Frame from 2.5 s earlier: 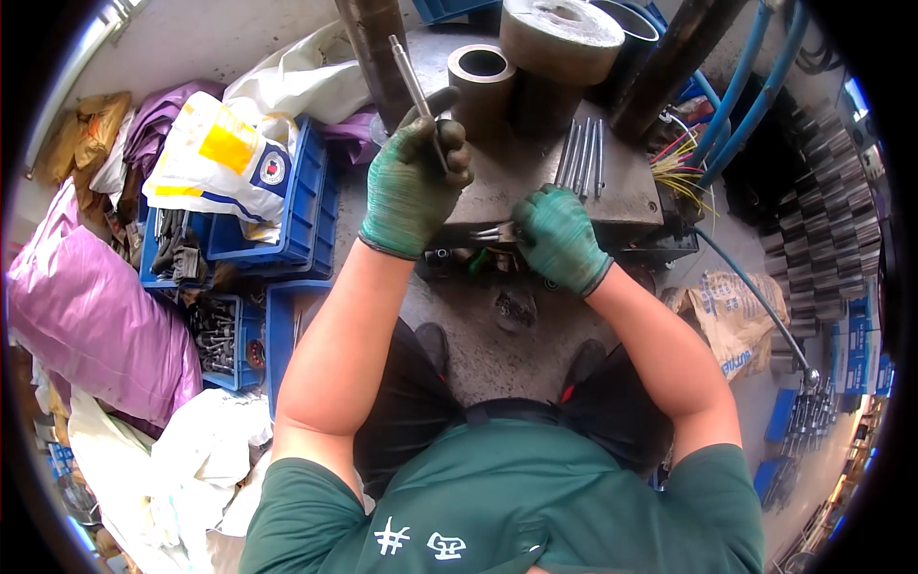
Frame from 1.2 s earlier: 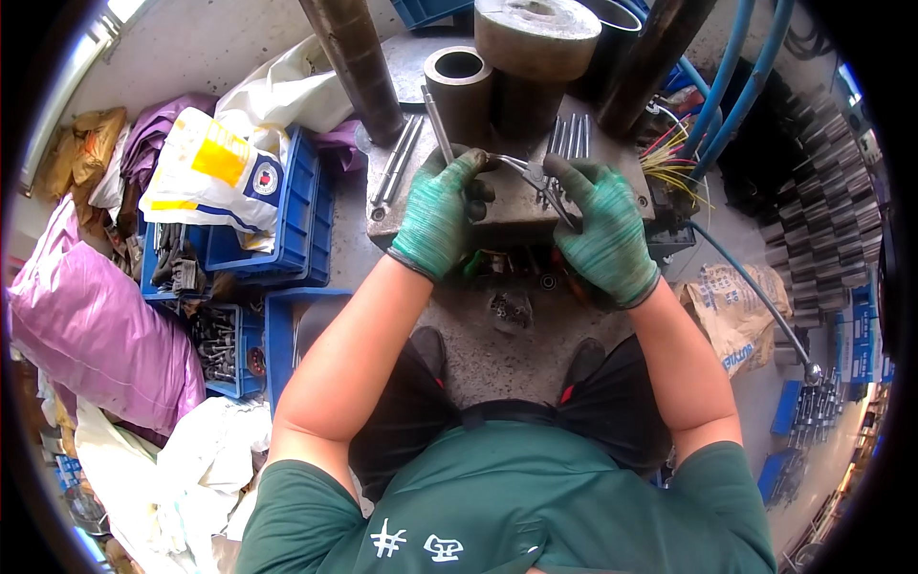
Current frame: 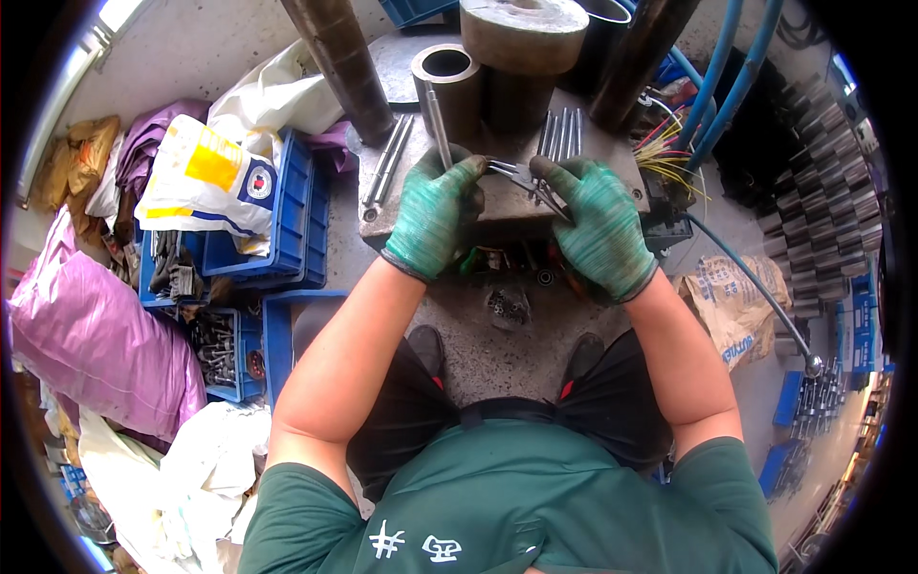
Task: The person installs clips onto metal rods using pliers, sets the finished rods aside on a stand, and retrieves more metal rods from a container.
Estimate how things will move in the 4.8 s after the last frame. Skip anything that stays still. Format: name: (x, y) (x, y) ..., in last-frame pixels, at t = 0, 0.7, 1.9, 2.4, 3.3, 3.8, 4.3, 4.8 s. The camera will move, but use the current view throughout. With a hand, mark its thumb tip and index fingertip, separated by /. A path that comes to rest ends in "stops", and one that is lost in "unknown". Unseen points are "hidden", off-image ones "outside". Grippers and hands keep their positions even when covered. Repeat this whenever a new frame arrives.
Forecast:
metal circlip pliers: (534, 185) (583, 182) (555, 215) (606, 157) (616, 129) (590, 191) (626, 194) (619, 194)
metal rod: (443, 146) (501, 165) (509, 202) (389, 140) (387, 146) stops
metal rod: (579, 138) (579, 138) (579, 138) (579, 138) (600, 144) (526, 197) (514, 180) (491, 170)
left hand: (477, 161)/(472, 163) (476, 180)/(484, 153) (500, 195)/(519, 207) (393, 156)/(393, 139) (433, 156)/(431, 133) (507, 194)/(531, 165) (499, 187)/(499, 173) (488, 179)/(477, 168)
right hand: (568, 211)/(538, 161) (589, 209)/(577, 167) (580, 247)/(553, 193) (595, 192)/(591, 163) (600, 151)/(600, 141) (569, 194)/(559, 180) (606, 193)/(599, 182) (601, 193)/(590, 183)

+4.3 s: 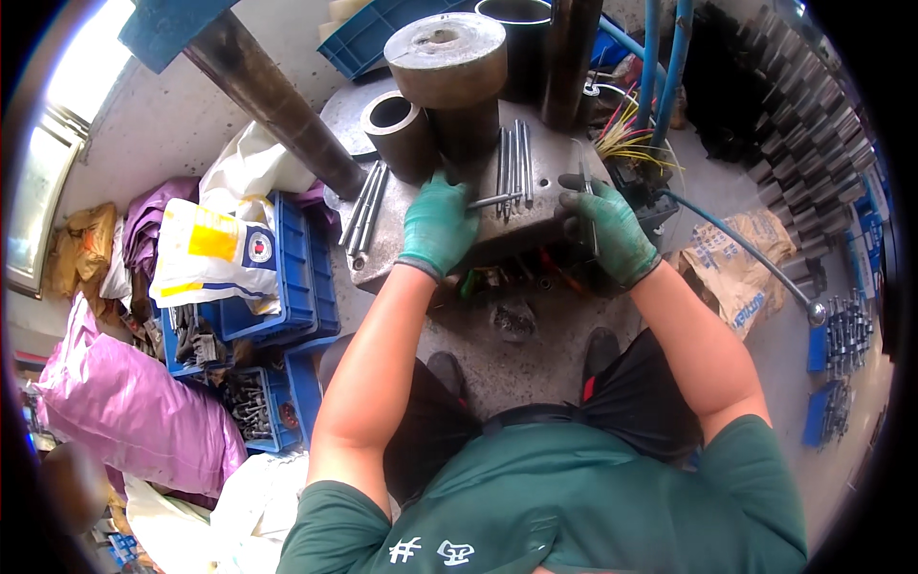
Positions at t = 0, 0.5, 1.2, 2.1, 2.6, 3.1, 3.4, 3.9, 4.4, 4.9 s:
metal circlip pliers: (587, 189) (578, 191) (584, 189) (541, 192) (511, 202) (503, 204) (504, 205) (549, 179) (566, 191) (522, 229)
metal rod: (476, 204) (454, 199) (465, 201) (446, 179) (431, 175) (436, 182) (439, 183) (464, 187) (473, 202) (481, 210)
left hand: (468, 212)/(466, 198) (457, 207)/(445, 198) (457, 214)/(451, 194) (449, 191)/(439, 182) (450, 186)/(448, 186) (456, 188)/(456, 192) (457, 190)/(462, 193) (453, 206)/(460, 197) (461, 216)/(459, 198) (455, 210)/(480, 198)
right hand: (565, 194)/(559, 184) (558, 197)/(550, 188) (563, 194)/(557, 184) (555, 228)/(547, 172) (553, 232)/(521, 188) (541, 227)/(507, 188) (545, 222)/(510, 189) (555, 204)/(544, 166) (576, 218)/(555, 179) (544, 252)/(515, 216)

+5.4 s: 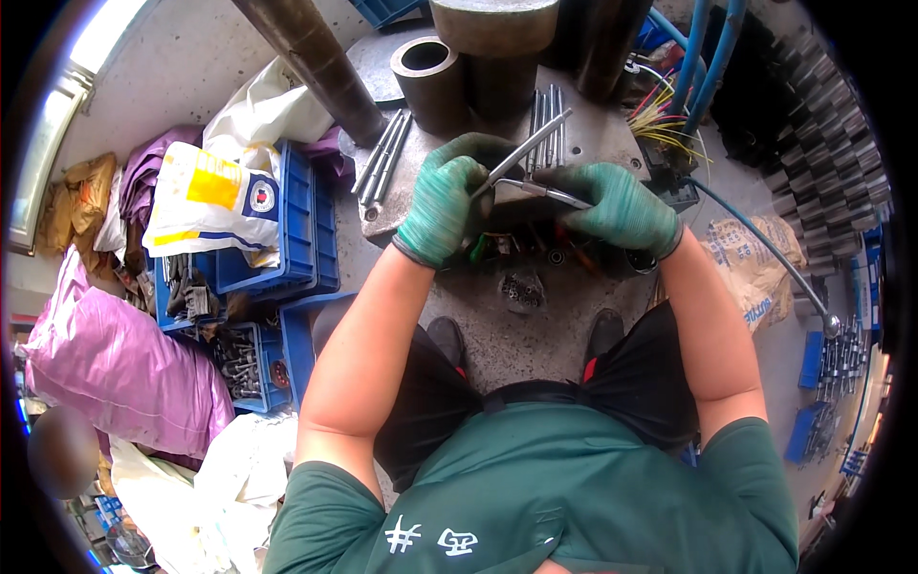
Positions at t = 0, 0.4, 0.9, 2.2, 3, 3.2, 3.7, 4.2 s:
metal circlip pliers: (548, 192) (535, 189) (486, 190) (563, 138) (516, 162) (519, 166) (589, 126) (592, 159)
metal rod: (516, 155) (464, 121) (414, 95) (502, 135) (430, 124) (437, 123) (492, 128) (500, 157)
left hand: (479, 172)/(511, 152) (437, 142)/(468, 119) (404, 121)/(415, 83) (510, 165)/(515, 167) (460, 151)/(462, 150) (462, 153)/(468, 152) (471, 150)/(483, 140) (478, 177)/(485, 145)
right hand: (566, 223)/(537, 184) (549, 225)/(530, 192) (510, 201)/(504, 177) (532, 173)/(534, 150) (562, 190)/(523, 144) (564, 186)/(527, 144) (582, 155)/(578, 115) (607, 184)/(583, 146)

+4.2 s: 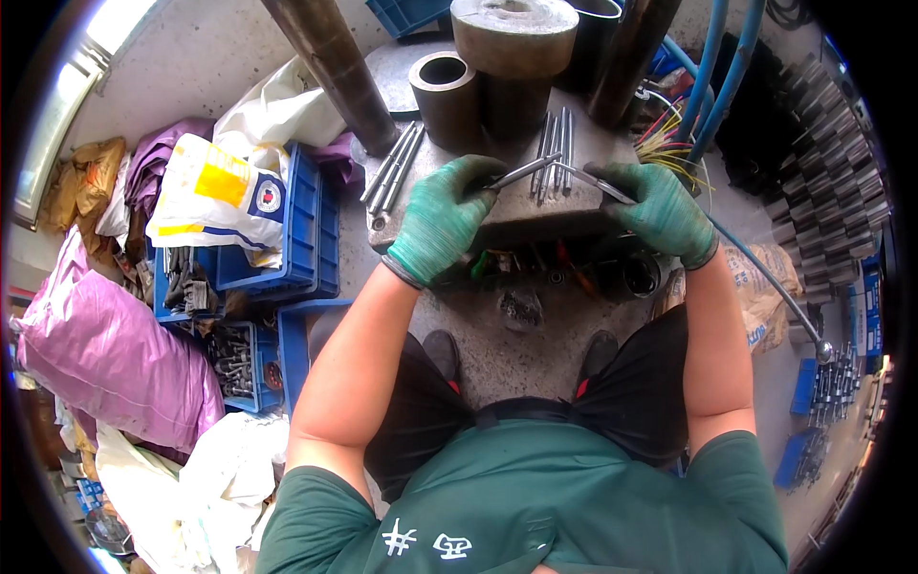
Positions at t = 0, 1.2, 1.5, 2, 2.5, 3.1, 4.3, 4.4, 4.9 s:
metal circlip pliers: (600, 184) (569, 211) (561, 201) (584, 148) (578, 150) (523, 193) (619, 167) stops
metal rod: (511, 177) (522, 193) (502, 196) (401, 149) hidden hidden hidden hidden hidden
metal rod: (569, 149) (569, 149) (569, 149) (569, 149) (593, 139) (469, 171) (515, 167) (517, 166) (514, 154)
left hand: (488, 195)/(497, 164) (509, 189)/(524, 198) (500, 184)/(514, 187) (396, 177)/(405, 143) (412, 179)/(418, 163) (472, 161)/(488, 164) (509, 189)/(503, 169) (508, 189)/(502, 168) (498, 171)/(492, 154)
right hand: (612, 209)/(592, 171) (580, 232)/(559, 191) (574, 235)/(554, 192) (574, 164)/(588, 152) (583, 169)/(591, 157) (513, 210)/(517, 198) (595, 190)/(592, 176) (600, 192)/(596, 176) (609, 203)/(604, 164)

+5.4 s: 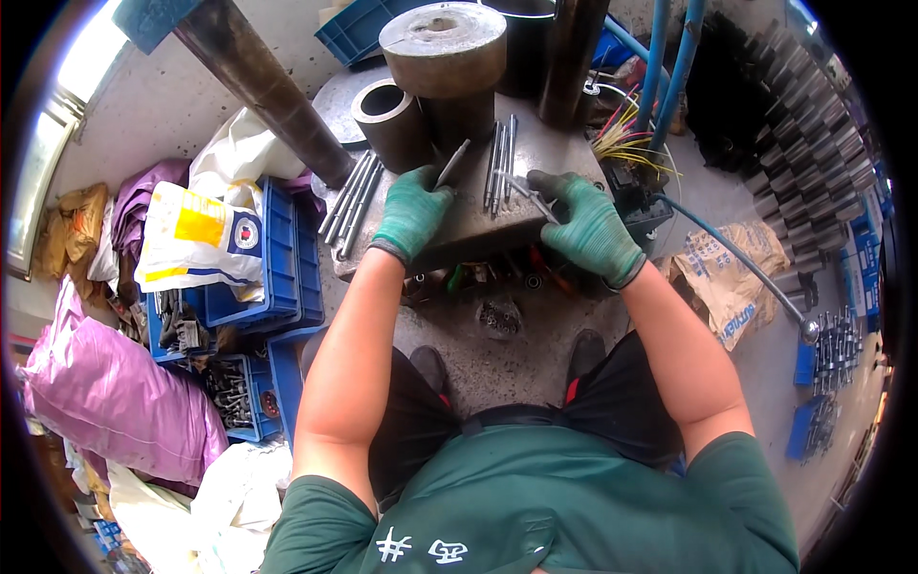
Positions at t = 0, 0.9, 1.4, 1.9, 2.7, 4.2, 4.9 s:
metal circlip pliers: (532, 195) (504, 200) (508, 202) (547, 175) (539, 197) (479, 236) (477, 240)
metal rod: (443, 177) (447, 178) (452, 182) (452, 175) (481, 186) (401, 154) (376, 165)
left hand: (449, 188)/(442, 175) (460, 195)/(464, 191) (464, 198)/(465, 193) (445, 186)/(453, 173) (452, 224)/(474, 183) (395, 169)/(411, 142) (398, 178)/(401, 147)
right hand: (547, 223)/(533, 175) (541, 220)/(509, 185) (543, 218)/(510, 186) (547, 201)/(542, 164) (548, 225)/(527, 196) (494, 240)/(489, 217) (488, 241)/(487, 227)

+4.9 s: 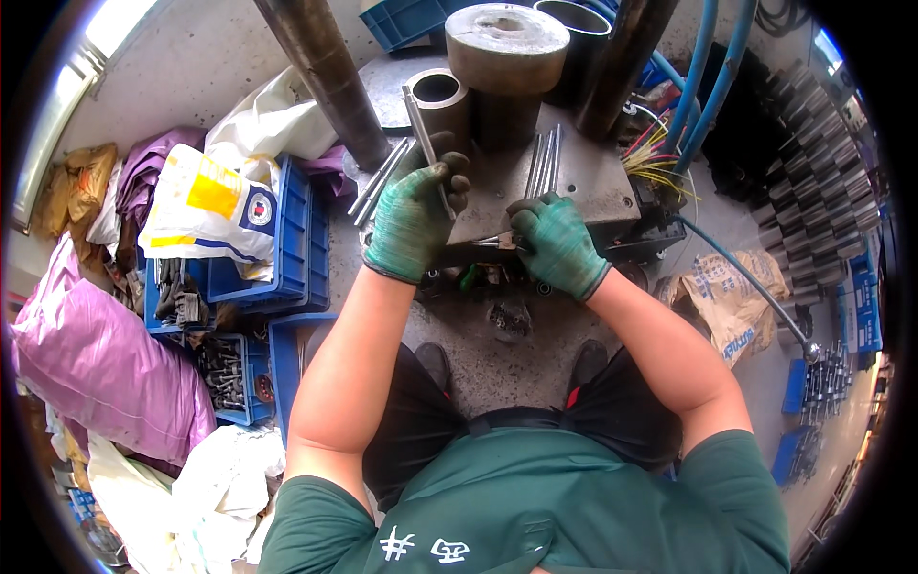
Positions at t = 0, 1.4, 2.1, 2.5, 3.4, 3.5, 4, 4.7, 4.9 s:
metal circlip pliers: (508, 240) (531, 204) (562, 187) (575, 188) (556, 227) (557, 228) (549, 224) (606, 176) (598, 161)
metal rod: (429, 151) (452, 172) (484, 170) (496, 182) (515, 212) (516, 215) (501, 217) (392, 159) hidden
left hand: (445, 168)/(448, 137) (475, 188)/(480, 191) (480, 190)/(488, 172) (482, 199)/(492, 173) (502, 214)/(507, 209) (504, 215)/(510, 210) (494, 209)/(515, 211) (403, 185)/(380, 169) (400, 183)/(385, 174)
right hand: (518, 242)/(520, 228) (566, 229)/(541, 184) (568, 209)/(559, 175) (579, 211)/(570, 175) (574, 246)/(552, 216) (575, 248)/(552, 219) (565, 247)/(544, 208) (597, 197)/(583, 179) (597, 191)/(591, 184)

